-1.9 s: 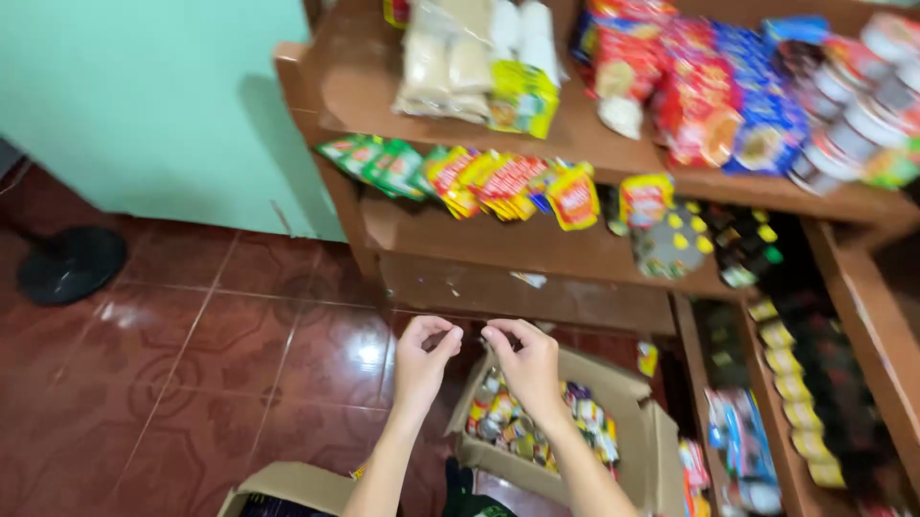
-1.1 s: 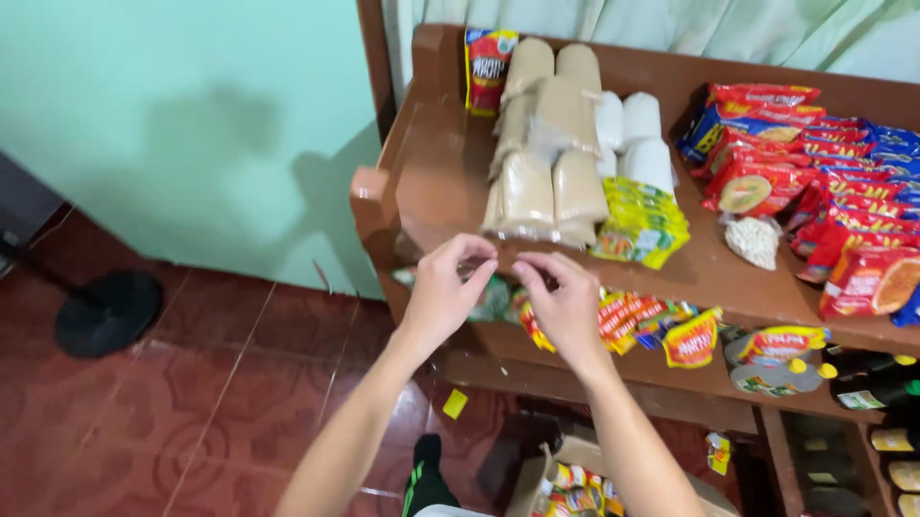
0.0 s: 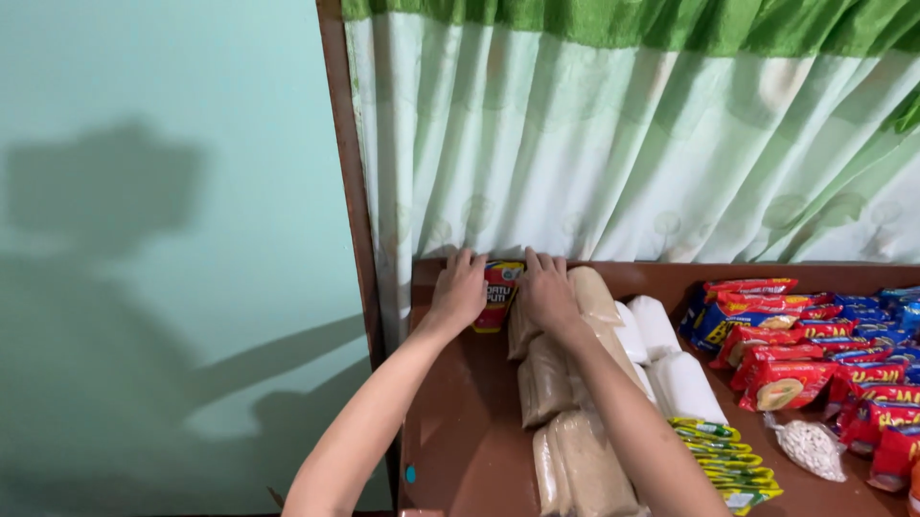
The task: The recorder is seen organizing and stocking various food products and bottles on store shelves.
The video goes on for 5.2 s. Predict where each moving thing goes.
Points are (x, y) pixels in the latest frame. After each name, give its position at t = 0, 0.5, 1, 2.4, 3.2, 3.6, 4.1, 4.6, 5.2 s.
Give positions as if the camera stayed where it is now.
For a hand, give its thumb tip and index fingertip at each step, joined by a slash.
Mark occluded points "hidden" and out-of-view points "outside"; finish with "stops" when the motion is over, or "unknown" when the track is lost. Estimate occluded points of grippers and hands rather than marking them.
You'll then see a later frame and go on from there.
red Datu Puti soy sauce pouch: (497, 296) (483, 303) (535, 333) outside outside outside outside outside outside
left hand: (485, 283)/(483, 257) (484, 276)/(482, 274) (570, 311)/(566, 298) outside outside outside outside outside outside
right hand: (520, 281)/(530, 248) (514, 280)/(516, 268) (607, 327)/(595, 316) outside outside outside outside outside outside

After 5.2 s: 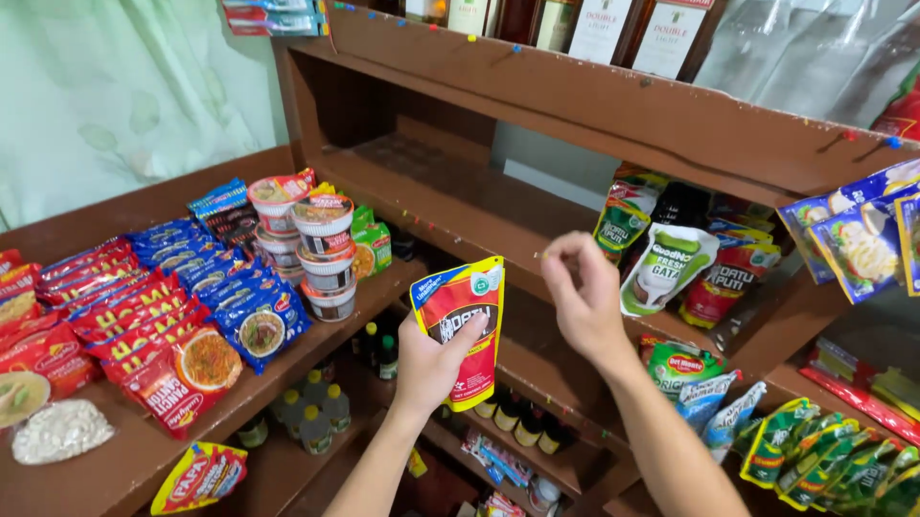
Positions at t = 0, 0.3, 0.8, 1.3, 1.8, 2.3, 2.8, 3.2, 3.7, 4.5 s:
red Datu Puti soy sauce pouch: (463, 332) (496, 358) (536, 396) (536, 502) outside outside outside outside outside outside
left hand: (482, 318)/(477, 294) (511, 345)/(503, 326) (550, 405)/(539, 376) (556, 508)/(545, 476) outside outside outside outside outside outside
right hand: (550, 255)/(552, 261) (543, 312)/(549, 309) (568, 370)/(581, 354) (572, 473)/(571, 461) outside outside outside outside outside outside

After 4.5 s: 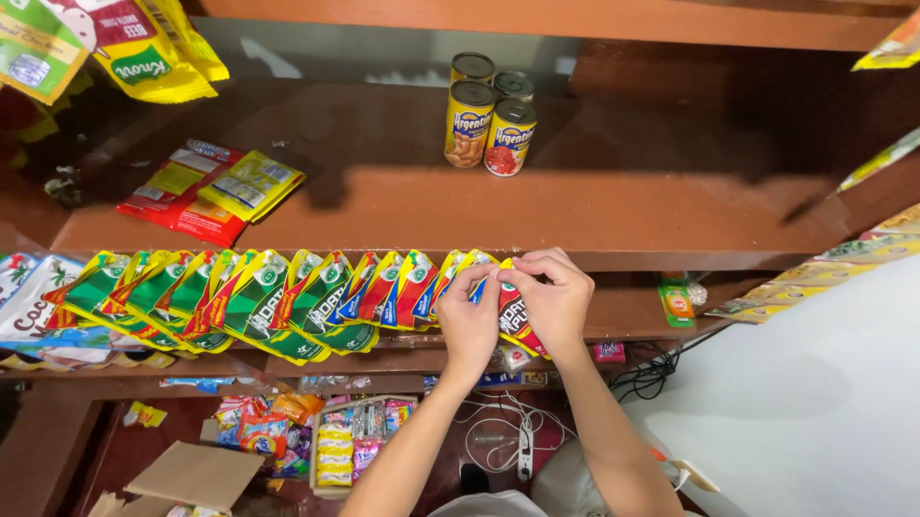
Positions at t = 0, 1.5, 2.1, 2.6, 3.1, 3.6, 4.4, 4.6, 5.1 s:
red Datu Puti soy sauce pouch: (516, 312) (510, 303) (509, 302) (513, 307) (502, 297) (521, 304) (517, 300) (518, 296) (519, 271)
left hand: (496, 276)/(493, 269) (495, 279)/(491, 271) (496, 280)/(494, 274) (494, 279)/(492, 274) (492, 276)/(490, 270) (482, 299)/(478, 281) (514, 333)/(493, 310) (504, 338)/(488, 322) (416, 402)/(407, 391)
right hand: (505, 273)/(516, 263) (506, 272)/(517, 264) (507, 271)/(516, 264) (512, 274)/(517, 262) (512, 264)/(516, 256) (537, 315)/(558, 292) (537, 330)/(536, 292) (545, 313)/(539, 288) (455, 375)/(442, 391)

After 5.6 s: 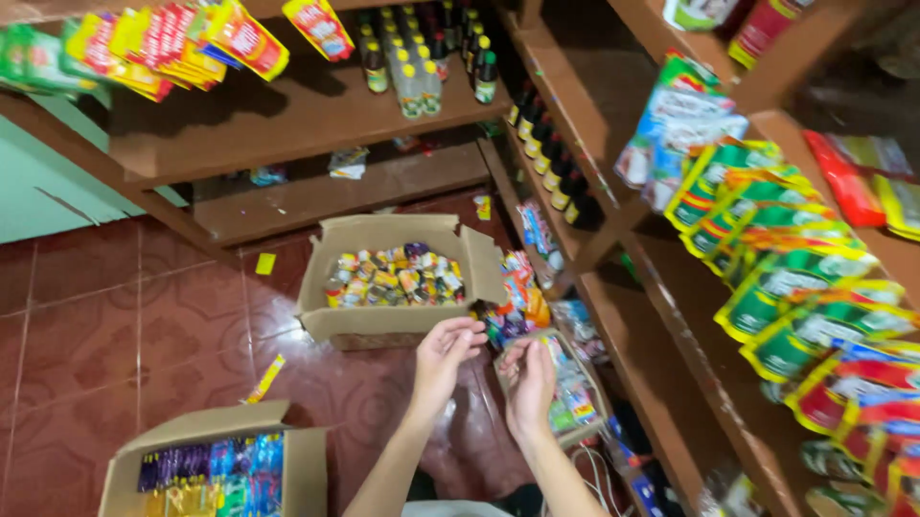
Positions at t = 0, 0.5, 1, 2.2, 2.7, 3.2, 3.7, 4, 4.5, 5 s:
strip of yellow-green Knorr sinigang sachets: hidden hidden hidden outside outside outside (330, 52) (413, 190) (374, 210) (342, 179)
left hand: (469, 334)/(474, 322) (295, 288)/(302, 277) (213, 224)/(220, 216) (52, 9)/outside (142, 27)/outside outside (237, 32)/(249, 20) (292, 106)/(288, 79) (357, 202)/(353, 161) (332, 208)/(365, 171)
right hand: (540, 345)/(521, 344) (388, 282)/(375, 287) (301, 204)/(289, 214) (178, 9)/outside outside (363, 34)/(382, 35) (374, 100)/(384, 95) (392, 149)/(403, 141) (432, 179)/(436, 175) (334, 119)/(345, 114)

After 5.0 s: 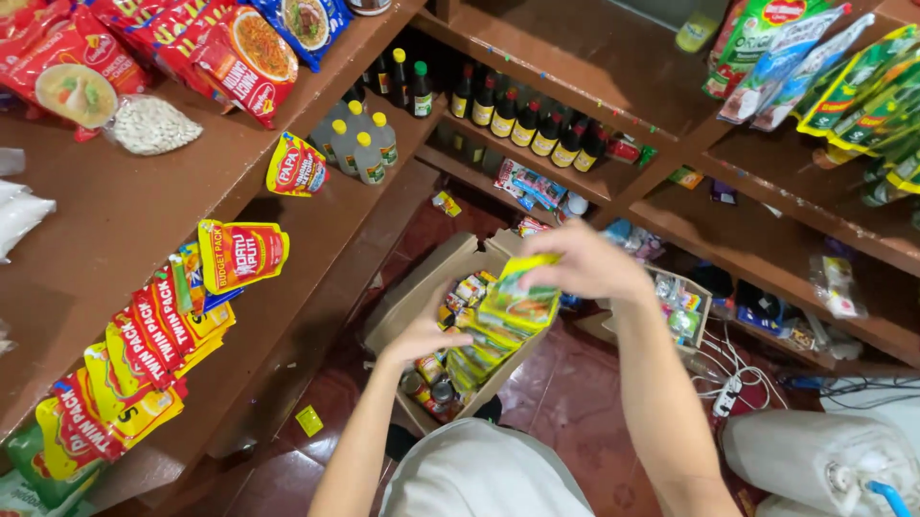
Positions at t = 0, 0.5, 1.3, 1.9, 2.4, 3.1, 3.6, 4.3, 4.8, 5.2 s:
strip of yellow-green Knorr sinigang sachets: (506, 319) (467, 277) (471, 289) (458, 283) (466, 269) (454, 294) (445, 284) (436, 295) (443, 289) (468, 271)
left hand: (470, 345)/(454, 281) (457, 268)/(473, 270) (459, 307)/(432, 261) (458, 278)/(448, 254) (450, 279)/(451, 258) (452, 292)/(410, 250) (435, 283)/(438, 265) (421, 278)/(407, 246) (439, 278)/(394, 252) (454, 271)/(388, 213)
right hand: (522, 278)/(523, 263) (506, 283)/(483, 251) (500, 254)/(470, 253) (476, 259)/(465, 240) (479, 317)/(470, 294) (484, 266)/(455, 257) (483, 331)/(457, 292) (502, 266)/(465, 268) (490, 285)/(459, 275) (467, 326)/(467, 293)

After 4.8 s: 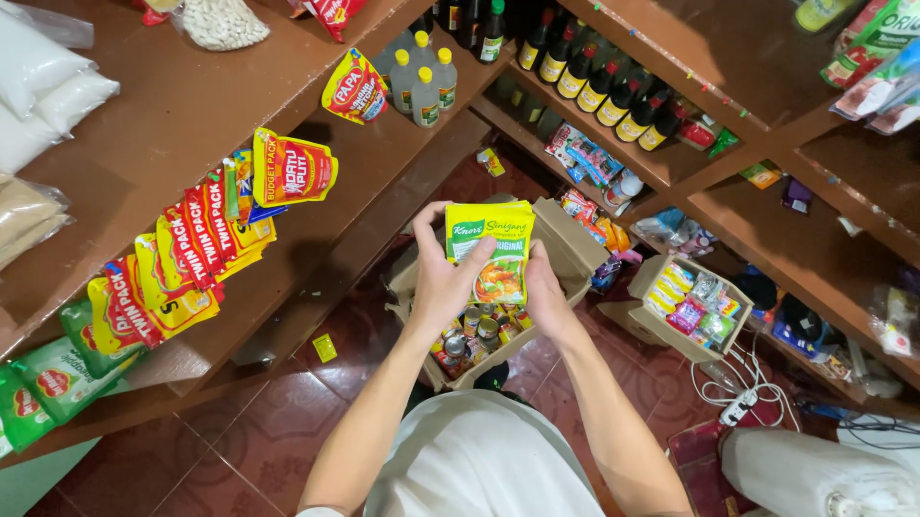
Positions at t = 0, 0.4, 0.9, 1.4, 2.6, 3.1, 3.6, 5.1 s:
strip of yellow-green Knorr sinigang sachets: (490, 254) (518, 240) (488, 251) (488, 251) (484, 280) (443, 273) (483, 277) (427, 406)
left hand: (491, 240)/(449, 206) (517, 232)/(457, 161) (482, 221)/(454, 180) (485, 239)/(445, 192) (439, 259)/(476, 262) (421, 265)/(453, 262) (451, 277)/(451, 246) (444, 421)/(419, 409)
right hand: (539, 258)/(505, 244) (501, 299)/(506, 266) (516, 268)/(500, 260) (533, 288)/(510, 246) (522, 279)/(517, 269) (472, 326)/(491, 277) (467, 314)/(521, 274) (453, 428)/(450, 401)

